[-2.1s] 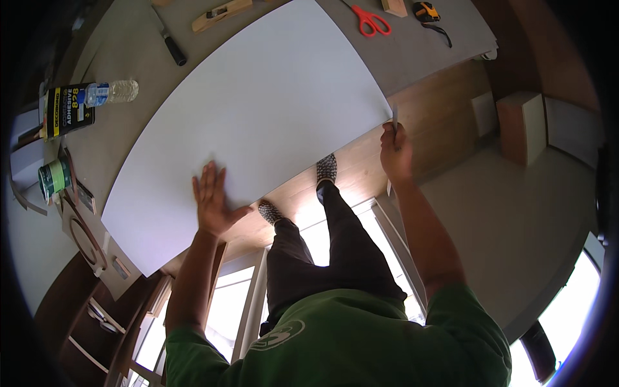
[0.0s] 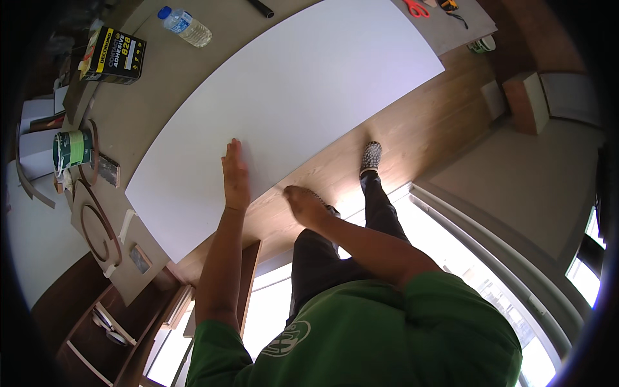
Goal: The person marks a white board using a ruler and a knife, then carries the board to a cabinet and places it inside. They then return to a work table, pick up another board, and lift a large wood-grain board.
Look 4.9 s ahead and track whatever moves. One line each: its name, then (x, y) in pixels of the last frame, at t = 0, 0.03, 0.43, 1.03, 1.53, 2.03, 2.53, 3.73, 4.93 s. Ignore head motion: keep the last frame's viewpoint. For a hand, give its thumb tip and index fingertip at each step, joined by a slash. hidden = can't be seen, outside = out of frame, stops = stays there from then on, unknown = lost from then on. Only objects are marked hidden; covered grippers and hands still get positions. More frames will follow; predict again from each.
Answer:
white laminated board: (276, 121) (276, 121) (276, 121) (276, 121) (276, 121) (276, 121) (276, 121) (268, 134) (261, 146)
metal ruler: hidden hidden (464, 145) (468, 59) (445, 34) (456, 38) stops
left hand: (255, 163)/(240, 140) (258, 164)/(242, 141) (339, 141)/(335, 110) (436, 70)/(436, 51) (385, 6)/outside (367, 6)/outside (269, 53)/(248, 48) (259, 216)/(280, 211) (252, 214)/(270, 205)
right hand: (291, 193)/(291, 188) (297, 190)/(296, 184) (457, 113)/(454, 118) (445, 23)/(446, 31) (430, 30)/(425, 19) (445, 46)/(443, 27) (439, 67)/(438, 50) (213, 90)/(212, 75) (155, 128)/(180, 93)

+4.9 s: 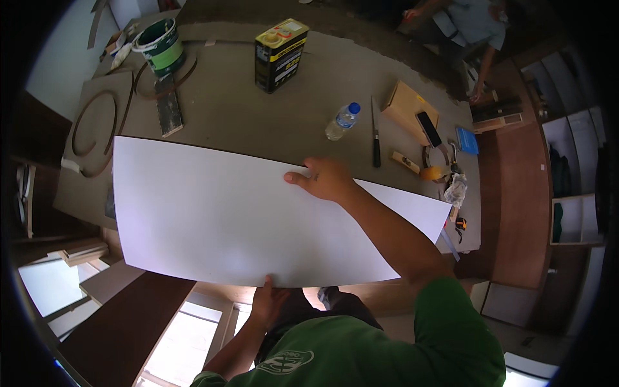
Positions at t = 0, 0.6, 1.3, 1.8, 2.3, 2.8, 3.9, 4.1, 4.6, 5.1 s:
white laminated board: (276, 221) (375, 153) (505, 209) (527, 231) (539, 272) (541, 291) (524, 312) (529, 310) stops
left hand: (267, 276)/(275, 276) (361, 278)/(352, 254) (506, 269)/(502, 252) (538, 250)/(534, 239) (569, 269)/(566, 262) (566, 281)/(566, 276) (550, 296)/(548, 294) stops
right hand: (286, 181)/(309, 171) (521, 258)/(507, 247) (506, 318)/(494, 320) (524, 311)/(515, 307) (544, 323)/(537, 318) (545, 327)/(538, 331) (524, 335)/(518, 335) (526, 333)/(521, 330) (518, 324)/(513, 329) (462, 316)/(455, 322)

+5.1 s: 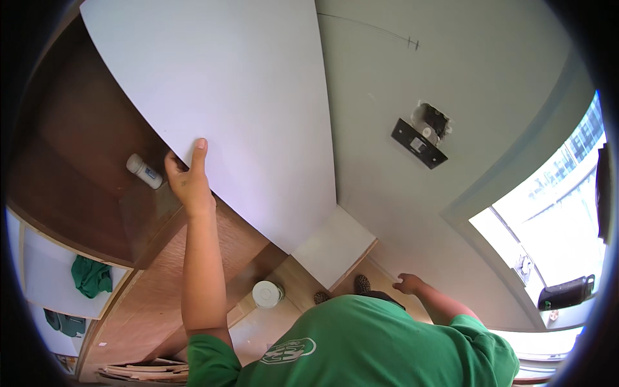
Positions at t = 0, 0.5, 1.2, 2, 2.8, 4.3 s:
white laminated board: (251, 111) (231, 128) stops
left hand: (200, 141)/(185, 141) (206, 171)/(173, 166) (310, 280)/(308, 275) (379, 331)/(380, 326) (419, 316)/(416, 315) unknown
right hand: (392, 285)/(398, 273) (411, 307)/(415, 308) (415, 329)/(416, 329) (403, 386)/outside outside outside

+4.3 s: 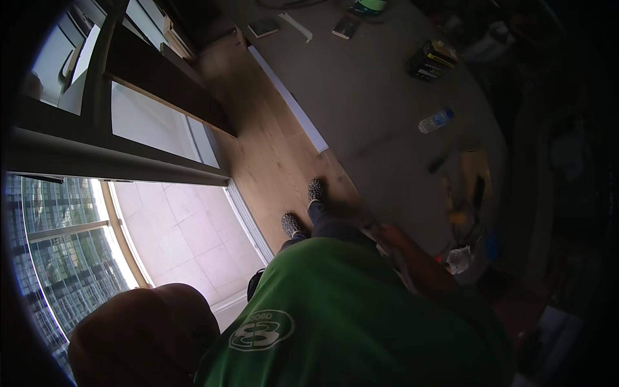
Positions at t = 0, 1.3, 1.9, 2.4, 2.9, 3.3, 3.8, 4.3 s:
right hand: (374, 232)/(374, 232) (346, 159)/(346, 164) (320, 159)/(321, 165) (320, 142)/(323, 145) (311, 155)/(319, 162) (310, 162)/(315, 168) (310, 160)/(313, 165) (314, 154)/(317, 161)

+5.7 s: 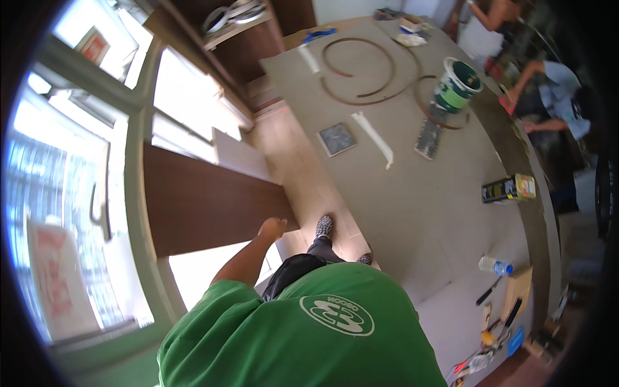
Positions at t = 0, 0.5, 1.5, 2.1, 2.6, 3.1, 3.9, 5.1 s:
board with wood-grain and white faces: (208, 203) (203, 207) (213, 184) (217, 166) (243, 174) (246, 174) (267, 173) (439, 318)
left hand: (283, 223)/(279, 227) (236, 251)/(225, 251) (216, 232)/(209, 231) (244, 241)/(220, 229) (266, 259)/(255, 247) (257, 247)/(250, 236) (271, 247)/(281, 247) (325, 290)/(335, 280)
right hand: (397, 304)/(397, 307) (409, 298)/(407, 296) (352, 243)/(352, 237) (172, 216)/(201, 174) (185, 194)/(196, 176) (190, 187)/(201, 169) (228, 164)/(232, 149) outside/(493, 374)

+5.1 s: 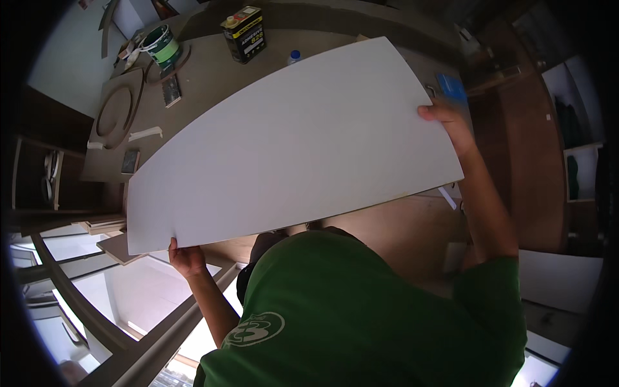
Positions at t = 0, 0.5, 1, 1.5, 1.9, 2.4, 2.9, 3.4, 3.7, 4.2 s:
metal ruler: (447, 197) (447, 197) (447, 197) (447, 197) (447, 197) (441, 190) (434, 181) stops
board with wood-grain and white faces: (295, 155) (267, 186) (300, 178) (314, 168) (310, 169) (306, 175) (284, 175) (282, 172) (277, 175) (284, 164)
left hand: (168, 238)/(170, 226) (216, 219)/(207, 209) (254, 207)/(256, 199) (243, 199)/(246, 195) (242, 198)/(245, 195) (238, 198)/(243, 196) (243, 199)/(250, 203) (252, 196)/(257, 200) (252, 199)/(257, 206) (255, 193)/(260, 201)
right hand: (416, 110)/(398, 102) (437, 196)/(432, 199) (441, 190)/(437, 193) (422, 173)/(415, 181) (412, 178)/(412, 186) (422, 177)/(423, 164) (421, 183)/(428, 169) (415, 190)/(420, 187) (411, 189)/(416, 188) (411, 185)/(420, 183)

